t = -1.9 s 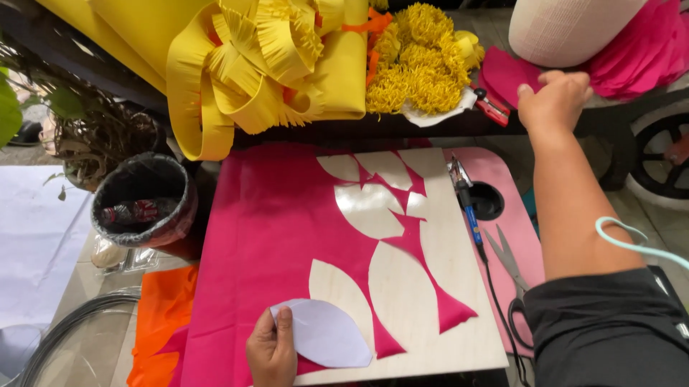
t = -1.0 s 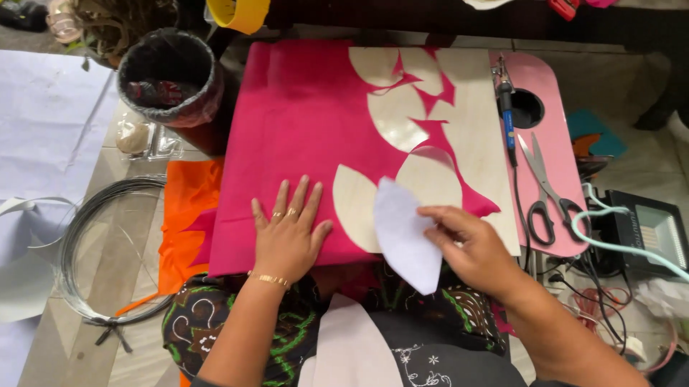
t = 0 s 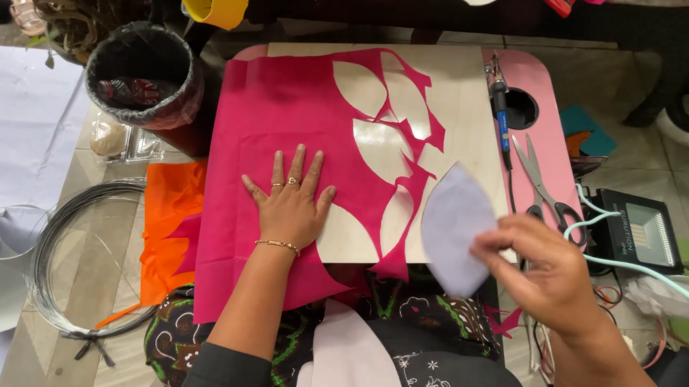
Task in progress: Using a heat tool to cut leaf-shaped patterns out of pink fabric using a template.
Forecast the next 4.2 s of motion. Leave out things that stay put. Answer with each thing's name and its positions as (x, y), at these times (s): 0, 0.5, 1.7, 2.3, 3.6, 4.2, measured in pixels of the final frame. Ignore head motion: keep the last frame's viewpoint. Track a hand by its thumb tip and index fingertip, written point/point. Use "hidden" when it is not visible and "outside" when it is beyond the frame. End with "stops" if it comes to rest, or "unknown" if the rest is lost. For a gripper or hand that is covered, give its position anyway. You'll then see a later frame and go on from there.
white leaf-shaped paper template: (458, 230) (421, 149) (346, 174) stops
pink fabric sheet with leaf cutouts: (296, 167) (293, 162) (297, 161) (293, 150) stops
left hand: (333, 186)/(320, 151) (321, 172)/(312, 142) (339, 191)/(334, 160) (321, 170)/(324, 151) (338, 186)/(331, 151) (336, 186)/(328, 151)
right hand: (476, 252)/(478, 244) (438, 170)/(440, 149) (373, 215)/(369, 198) stops

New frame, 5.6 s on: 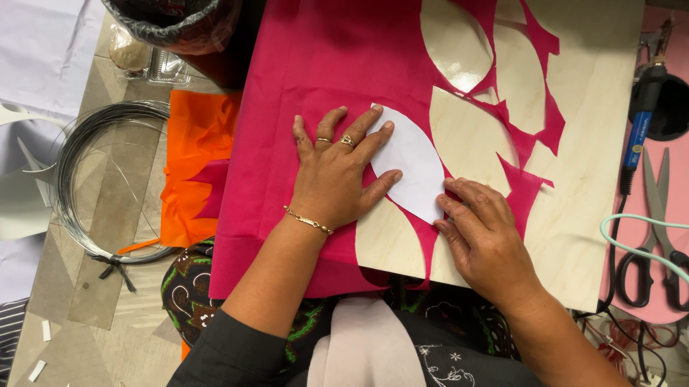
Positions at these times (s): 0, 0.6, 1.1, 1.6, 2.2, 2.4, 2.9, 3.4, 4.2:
left hand: (393, 174)/(389, 129) (393, 175)/(390, 129) (421, 191)/(403, 136) (423, 206)/(404, 134) (423, 204)/(404, 134) (423, 205)/(402, 135) stops
right hand: (434, 219)/(438, 201) (433, 220)/(438, 199) (434, 223)/(438, 200) (484, 220)/(483, 185) (467, 223)/(446, 204) (463, 225)/(443, 205) (458, 223)/(438, 206) (659, 204)/(650, 191) (653, 140)/(629, 136)

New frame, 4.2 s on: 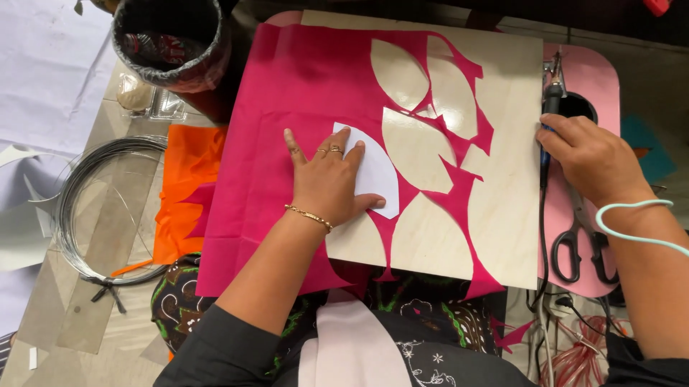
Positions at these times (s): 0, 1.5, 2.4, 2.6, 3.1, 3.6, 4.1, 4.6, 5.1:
blue and black soldering iron: (551, 108) (446, 13) (413, 106) (408, 107) (403, 107) (400, 106) (398, 106) (403, 108) (406, 109)
right hand: (565, 140)/(546, 137) (425, 7)/outside (399, 113)/(405, 106) (394, 116)/(400, 108) (391, 116)/(397, 109) (387, 116)/(392, 109) (384, 116)/(391, 110) (390, 117)/(396, 111) (396, 115)/(404, 110)

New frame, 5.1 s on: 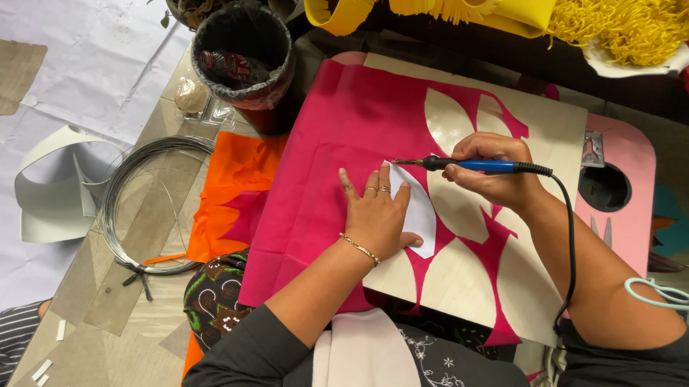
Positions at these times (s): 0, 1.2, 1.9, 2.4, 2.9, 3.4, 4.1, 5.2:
blue and black soldering iron: (461, 164) (479, 178) (485, 187) (489, 194) (491, 204) (491, 210) (495, 222) (496, 236)
right hand: (448, 167)/(456, 163) (467, 180)/(473, 176) (470, 187)/(476, 183) (474, 193)/(480, 190) (477, 204)/(483, 200) (478, 209)/(484, 207) (481, 219)/(488, 217) (480, 232)/(491, 232)

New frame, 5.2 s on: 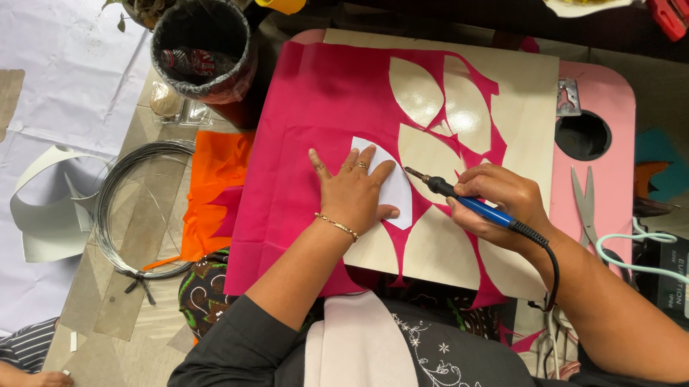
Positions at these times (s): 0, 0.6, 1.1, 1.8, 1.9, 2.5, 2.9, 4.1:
blue and black soldering iron: (463, 198) (466, 207) (464, 208) (461, 214) (460, 215) (459, 223) (459, 229) (452, 243)
left hand: (395, 211)/(393, 163) (396, 210)/(396, 166) (393, 211)/(397, 172) (394, 210)/(399, 174) (394, 211)/(399, 174) (395, 212)/(401, 178) (397, 218)/(402, 178) (396, 218)/(403, 184)
right hand: (446, 196)/(457, 194) (450, 202)/(460, 202) (450, 202)/(459, 203) (447, 208)/(456, 210) (447, 210)/(456, 211) (445, 218)/(455, 220) (445, 223)/(455, 225) (442, 238)/(452, 242)

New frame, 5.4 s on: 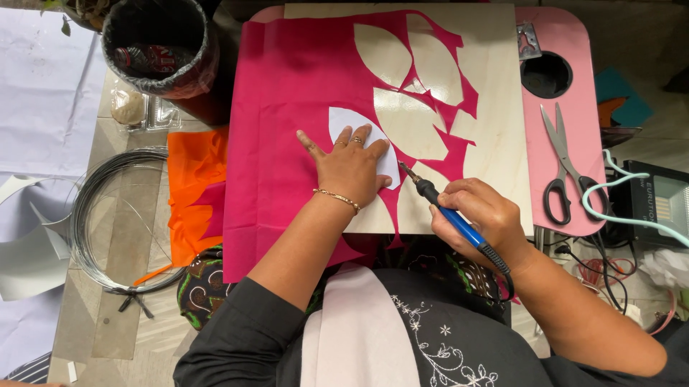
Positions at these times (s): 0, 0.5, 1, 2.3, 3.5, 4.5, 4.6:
blue and black soldering iron: (442, 207) (441, 216) (440, 226) (438, 241) (432, 127) (448, 96) (451, 101)
right hand: (433, 204)/(443, 205) (431, 213)/(443, 216) (430, 222)/(441, 226) (431, 236)/(439, 241) (396, 156)/(421, 127) (415, 117)/(436, 97) (428, 114)/(441, 102)

